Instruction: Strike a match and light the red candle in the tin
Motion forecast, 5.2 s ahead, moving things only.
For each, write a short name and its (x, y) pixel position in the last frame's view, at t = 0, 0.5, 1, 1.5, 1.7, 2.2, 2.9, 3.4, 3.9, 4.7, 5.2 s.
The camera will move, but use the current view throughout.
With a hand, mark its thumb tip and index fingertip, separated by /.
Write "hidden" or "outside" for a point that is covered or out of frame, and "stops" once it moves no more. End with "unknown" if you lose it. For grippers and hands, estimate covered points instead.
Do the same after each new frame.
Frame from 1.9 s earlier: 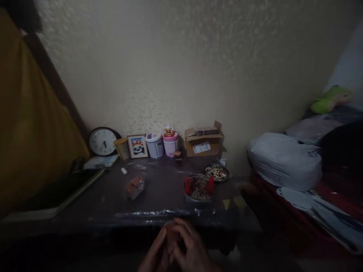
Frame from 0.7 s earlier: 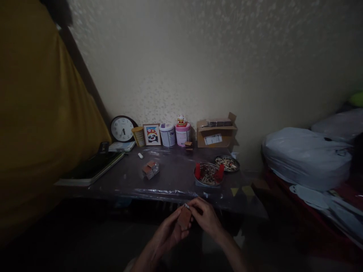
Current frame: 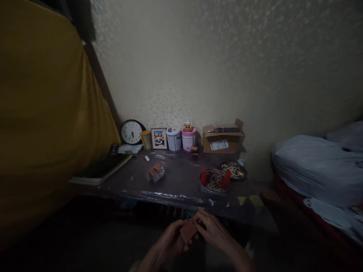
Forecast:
small brown matchbox: (188, 231) (188, 233) (187, 231) (189, 231) (189, 231) (184, 223) (186, 212) (189, 213) (190, 214) (190, 216) (187, 209)
wooden match: hidden hidden hidden hidden hidden (194, 214) hidden hidden hidden hidden (198, 204)
left hand: (187, 220)/(197, 225) (189, 219)/(198, 220) (187, 219)/(195, 216) (192, 221)/(197, 221) (192, 220)/(196, 219) (186, 213)/(189, 211) (186, 213)/(188, 207) (185, 214)/(187, 207) (187, 216)/(188, 210) (186, 218)/(186, 213) (184, 211)/(186, 209)
right hand: (197, 224)/(193, 226) (198, 226)/(195, 230) (200, 223)/(196, 226) (196, 222)/(193, 226) (194, 221)/(192, 224) (196, 210)/(196, 212) (190, 219)/(190, 213) (200, 208)/(197, 207) (200, 208)/(198, 206) (197, 212)/(196, 212) (204, 209)/(201, 207)

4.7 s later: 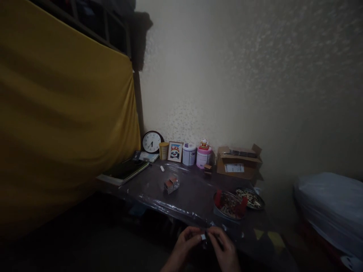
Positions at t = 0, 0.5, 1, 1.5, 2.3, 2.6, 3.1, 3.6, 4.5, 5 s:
small brown matchbox: (203, 237) (202, 229) (205, 228) (187, 236) (184, 246) stops
wooden match: hidden (213, 225) (214, 231) (239, 216) (238, 205) (233, 202) (228, 195) (224, 192) stops
left hand: (199, 237)/(199, 233) (199, 229)/(199, 228) (201, 229)/(201, 226) (185, 237)/(186, 235) (181, 245)/(182, 244) stops
right hand: (210, 235)/(208, 235) (220, 231)/(216, 229) (222, 238)/(216, 234) (247, 220)/(244, 220) (244, 208)/(243, 207) (238, 205)/(238, 204) (232, 198)/(232, 199) (229, 195)/(228, 195) stops

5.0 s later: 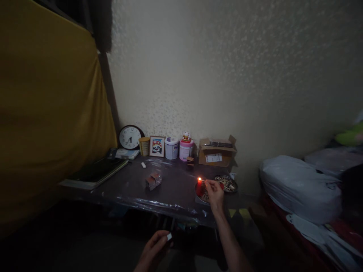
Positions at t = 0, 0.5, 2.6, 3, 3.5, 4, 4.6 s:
small brown matchbox: (169, 237) (169, 238) hidden (186, 227) (184, 229) (184, 227) (186, 235)
right hand: (206, 182)/(206, 182) (207, 182)/(207, 182) (233, 189)/(230, 191) (187, 232)/(186, 227) (187, 236)/(185, 227) (190, 238)/(182, 223) (193, 225)/(188, 227)

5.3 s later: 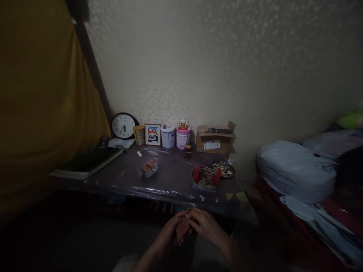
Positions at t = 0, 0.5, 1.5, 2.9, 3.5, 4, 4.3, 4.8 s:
small brown matchbox: (183, 228) (182, 226) (180, 223) (183, 210) (181, 204) (181, 199) (182, 197) (170, 204)
wooden match: hidden hidden hidden (195, 199) (188, 200) (188, 198) (188, 199) (206, 186)
left hand: (183, 218)/(189, 213) (185, 216)/(189, 213) (182, 212)/(184, 216) (178, 211)/(180, 203) (178, 205)/(179, 202) (176, 201)/(176, 199) (177, 200)/(176, 197) (167, 205)/(168, 203)
right hand: (189, 220)/(188, 224) (191, 219)/(190, 223) (187, 211)/(186, 214) (200, 197)/(199, 200) (192, 203)/(189, 201) (195, 199)/(190, 197) (196, 202)/(190, 198) (212, 189)/(209, 190)

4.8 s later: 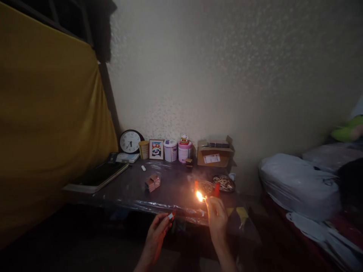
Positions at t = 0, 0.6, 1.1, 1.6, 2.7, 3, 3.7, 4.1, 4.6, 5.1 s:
small brown matchbox: (171, 217) (166, 223) stops
wooden match: (204, 199) (205, 195) (203, 191) (201, 186) (199, 181) stops
left hand: (168, 218)/(169, 216) (163, 221)/(164, 219) stops
right hand: (208, 202)/(206, 203) (209, 197)/(207, 198) (207, 193)/(205, 194) (204, 188)/(204, 188) (202, 183)/(202, 184) stops

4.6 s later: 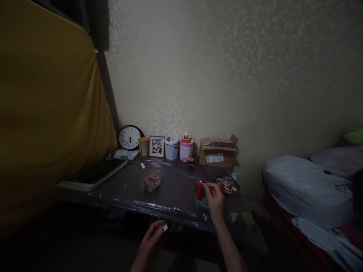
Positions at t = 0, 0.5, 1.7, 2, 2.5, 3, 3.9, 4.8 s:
small brown matchbox: (165, 227) (165, 227) (165, 228) (165, 228) (166, 229) (167, 229) (175, 239) (176, 243)
wooden match: (202, 183) (202, 183) (203, 183) (223, 182) (240, 196) (236, 181) hidden hidden
left hand: (161, 226)/(163, 222) (161, 226)/(164, 222) (161, 226)/(163, 222) (161, 227)/(163, 222) (161, 227)/(164, 223) (163, 226)/(164, 223) (175, 244)/(174, 235) (175, 248)/(176, 235)
right hand: (205, 185)/(205, 186) (205, 185)/(205, 186) (206, 185)/(206, 186) (230, 182)/(229, 182) (243, 196)/(244, 199) (237, 181)/(237, 181) (179, 246)/(178, 241) (178, 250)/(176, 243)

